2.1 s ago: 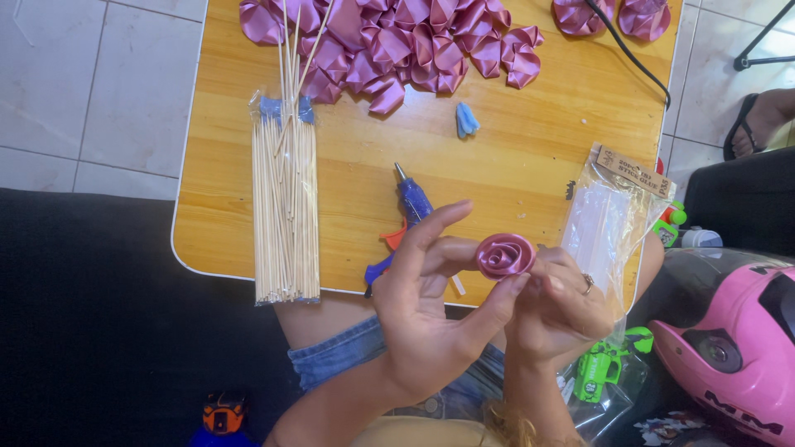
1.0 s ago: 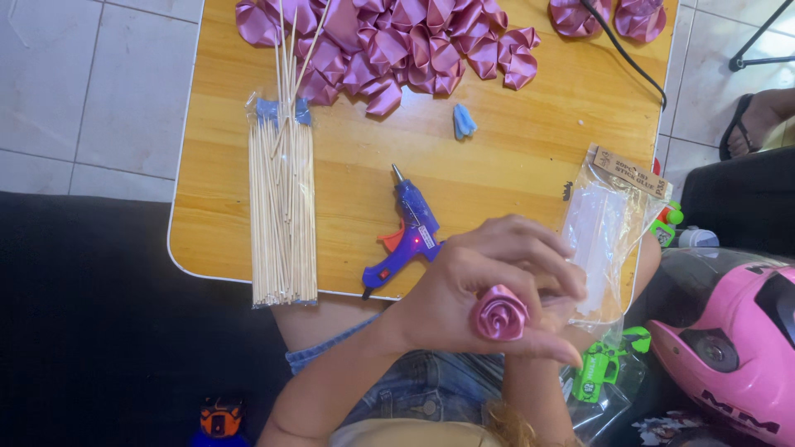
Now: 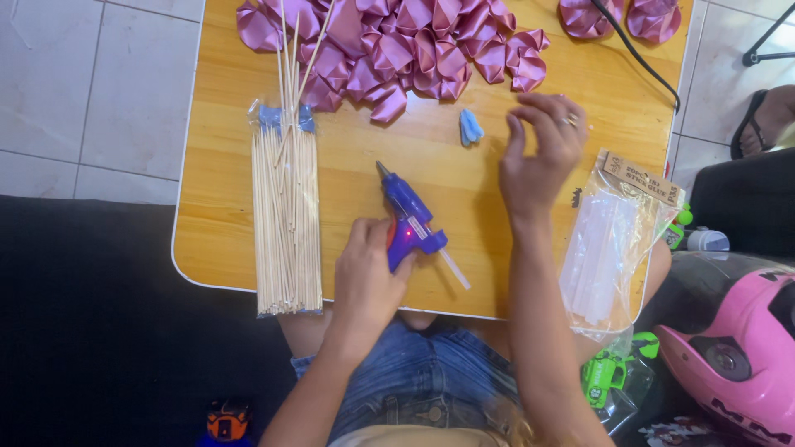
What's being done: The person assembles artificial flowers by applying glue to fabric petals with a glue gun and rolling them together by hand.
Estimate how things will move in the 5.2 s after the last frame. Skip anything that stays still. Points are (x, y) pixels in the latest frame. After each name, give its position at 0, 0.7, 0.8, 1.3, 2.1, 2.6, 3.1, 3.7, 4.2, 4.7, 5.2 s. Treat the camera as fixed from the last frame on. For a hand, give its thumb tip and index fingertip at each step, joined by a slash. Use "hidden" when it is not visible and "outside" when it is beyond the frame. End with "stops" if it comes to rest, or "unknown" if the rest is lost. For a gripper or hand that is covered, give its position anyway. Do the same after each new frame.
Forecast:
pink satin rose on a wooden skewer: (539, 147) (558, 111) stops
blue hot glue gun: (411, 215) (357, 188) (348, 189) (328, 183) (307, 160) (319, 214) (379, 280) (420, 290) (441, 314) (429, 295) (439, 310)
pile of pink satin petals: (405, 50) (387, 42) (388, 42) (382, 33) (414, 71) (435, 133) (446, 147) stops
pink satin petal: hidden hidden hidden hidden hidden hidden (475, 221) (475, 244) (489, 229) (487, 247) (518, 235)
small light blue scrap: (470, 127) hidden hidden hidden (477, 164) hidden hidden (504, 213) stops
left hand: (414, 258)/(393, 225) (393, 240)/(364, 202) (387, 228)/(360, 207) (382, 209)/(357, 194) (364, 194)/(348, 188) (356, 228)/(356, 242) (401, 291)/(389, 284) (444, 308)/(414, 302) (465, 331)/(414, 331) (452, 309)/(416, 306) (458, 326)/(420, 312)
right hand: (510, 108)/(510, 115) (457, 152)/(424, 130) (435, 145)/(439, 82) (341, 96)/(340, 29) (372, 101)/(370, 26) (420, 247)/(408, 174) (480, 230)/(484, 222) (484, 248)/(485, 238) (499, 237)/(501, 228) (497, 251)/(500, 242) (529, 240)/(534, 227)

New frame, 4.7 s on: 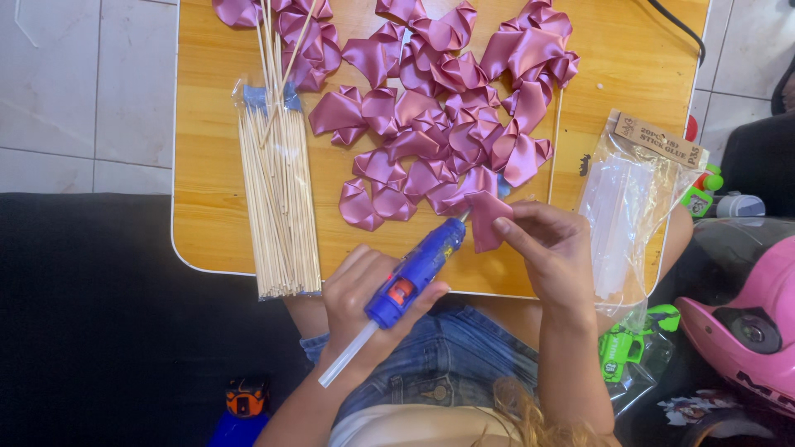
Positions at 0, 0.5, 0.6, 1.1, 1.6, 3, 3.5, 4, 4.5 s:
pink satin rose on a wooden skewer: (564, 67) (564, 67) (564, 67) (564, 67) (564, 67) (574, 133) (520, 274) (470, 320) (471, 312)
blue hot glue gun: (416, 272) (434, 288) (446, 282) (521, 252) (515, 237) stops
pink satin petal: (487, 220) (521, 206) (533, 206) (572, 243) (511, 269) (463, 216) (455, 227) (474, 284) (474, 291)
left hand: (443, 286)/(408, 284) (456, 303)/(416, 290) (453, 308)/(426, 290) (497, 289)/(502, 244) (522, 286)/(524, 250) (443, 218)/(452, 191) (431, 234)/(437, 202) (441, 278)/(465, 269) (447, 302)/(469, 271)
right hand: (497, 224)/(501, 214) (532, 211)/(538, 196) (547, 213)/(549, 193) (590, 247)/(607, 236) (511, 267)/(519, 266) (577, 156)/(581, 124) (535, 265)/(537, 250) (523, 311)/(509, 304) (496, 294)/(511, 275)

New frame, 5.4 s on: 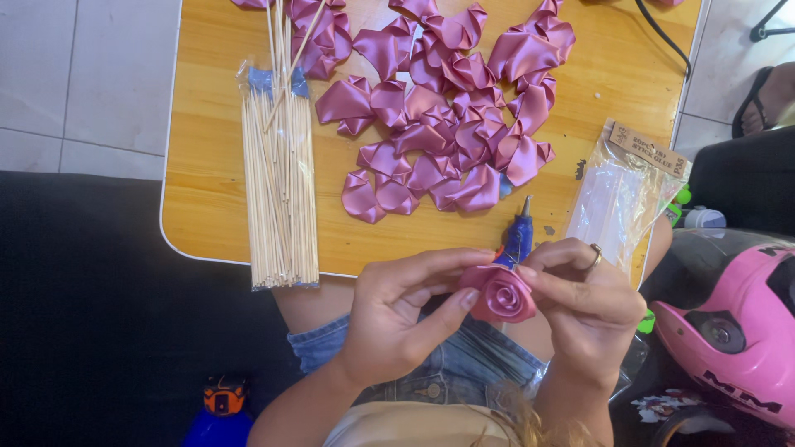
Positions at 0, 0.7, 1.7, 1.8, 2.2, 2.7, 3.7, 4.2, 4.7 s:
pink satin rose on a wooden skewer: (503, 296) (516, 270) (514, 251) (515, 249) (510, 243) (510, 245) (522, 274) (512, 269) (521, 266)
pink satin petal: (484, 281) (491, 263) hidden hidden hidden hidden hidden hidden hidden
left hand: (476, 298)/(488, 260) (483, 287)/(480, 247) (510, 279)/(490, 226) (508, 279)/(488, 219) (499, 272)/(486, 205) (491, 267)/(489, 212) (526, 296)/(520, 293) (515, 282)/(514, 280) (529, 284)/(520, 290)
right hand: (526, 287)/(522, 273) (535, 276)/(532, 254) (532, 257)/(538, 239) (530, 257)/(539, 240) (537, 252)/(535, 242) (527, 259)/(530, 253) (536, 281)/(543, 269) (515, 280)/(535, 275) (525, 273)/(542, 270)

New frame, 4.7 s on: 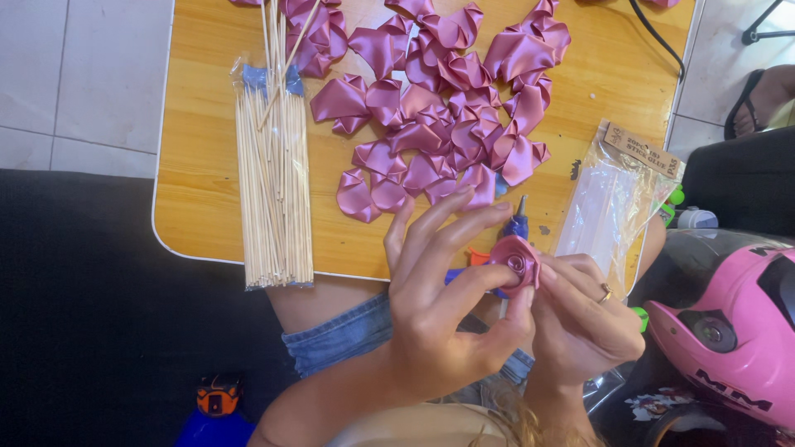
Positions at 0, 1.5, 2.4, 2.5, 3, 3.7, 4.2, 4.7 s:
pink satin rose on a wooden skewer: (514, 263) (596, 117) stops
blue hot glue gun: (514, 231) (510, 253) (405, 204) (417, 216) (427, 222) (452, 252) (511, 254) (526, 263)
pink satin petal: (470, 185) (470, 185) (481, 194) (483, 197) (485, 202) (529, 183) (554, 200) (497, 202)
left hand: (522, 281)/(513, 287) (472, 309)/(478, 255) (409, 241)/(415, 240) (420, 255)/(421, 244) (426, 255)/(413, 263) (454, 291)/(425, 280) (475, 300)/(481, 253) (491, 215)/(489, 211)
right hand: (518, 271)/(535, 268) (545, 163)/(556, 145) (496, 190)/(496, 191) (504, 191)/(505, 188) (496, 194)/(502, 192) (540, 174)/(552, 172) (567, 194)/(571, 204) (500, 206)/(510, 221)

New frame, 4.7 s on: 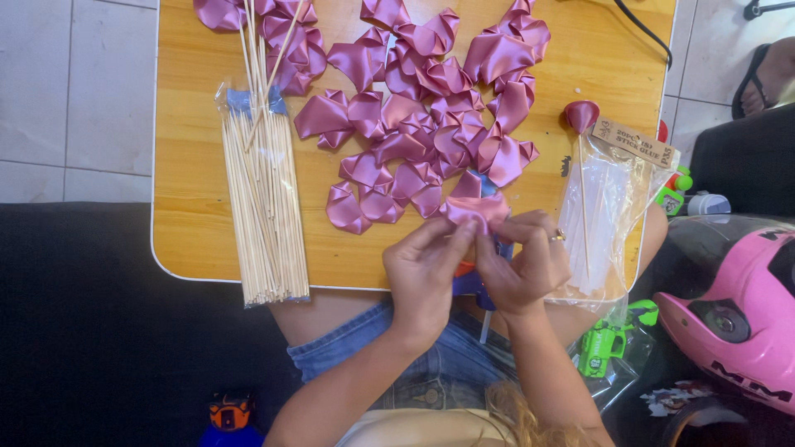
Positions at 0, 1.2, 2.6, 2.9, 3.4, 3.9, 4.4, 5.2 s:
pink satin rose on a wooden skewer: (580, 117) (492, 247) (457, 326) (463, 319) (480, 323) (494, 294) (486, 294) (475, 264)
pink satin petal: (476, 211) (422, 221) (445, 304) (450, 300) (463, 308) (469, 274) (463, 280) hidden
left hand: (474, 223)/(473, 218) (413, 224)/(415, 194) (436, 314)/(470, 301) (445, 317)/(470, 290) (456, 333)/(485, 290) (458, 307)/(450, 244) (466, 309)/(438, 238) (468, 289)/(438, 228)
right hand: (484, 212)/(495, 227) (508, 252)/(519, 248) (500, 298)/(479, 298) (503, 292)/(480, 299) (509, 297)/(495, 294) (513, 277)/(506, 266) (512, 285)/(500, 268) (500, 264)/(500, 245)

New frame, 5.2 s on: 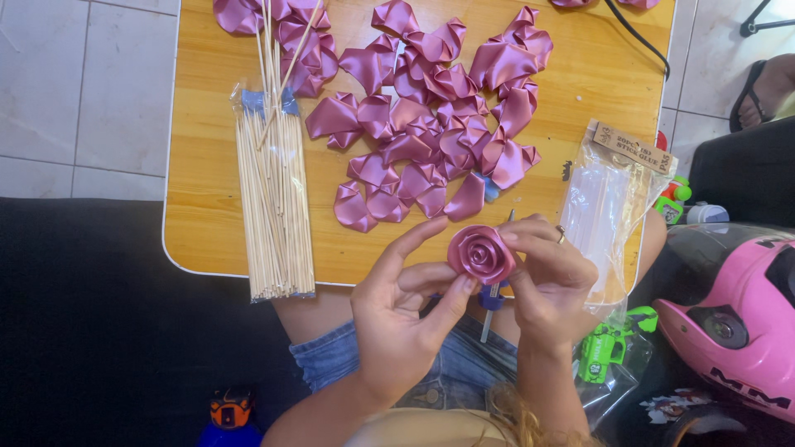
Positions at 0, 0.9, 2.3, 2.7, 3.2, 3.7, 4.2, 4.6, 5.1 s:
pink satin rose on a wooden skewer: (481, 256) (488, 255) (495, 306) (526, 315) (623, 202) (582, 139) (569, 137) stops
blue hot glue gun: (493, 291) (493, 291) hidden hidden (494, 267) (492, 267) (399, 236) (403, 247) (410, 252)
left hand: (474, 280)/(445, 222) (481, 283)/(437, 227) (574, 343)/(541, 307) (581, 362)/(565, 281) (465, 297)/(446, 265) (452, 289)/(470, 264) (432, 255)/(403, 245) (425, 254)/(397, 258) (433, 256)/(396, 266)
right hand: (504, 259)/(505, 240) (492, 268)/(499, 247) (554, 312)/(528, 260) (605, 294)/(547, 257) (613, 214)/(637, 211) (569, 175)/(593, 160) (452, 202)/(461, 204) (465, 203)/(480, 198) (473, 199)/(489, 193)

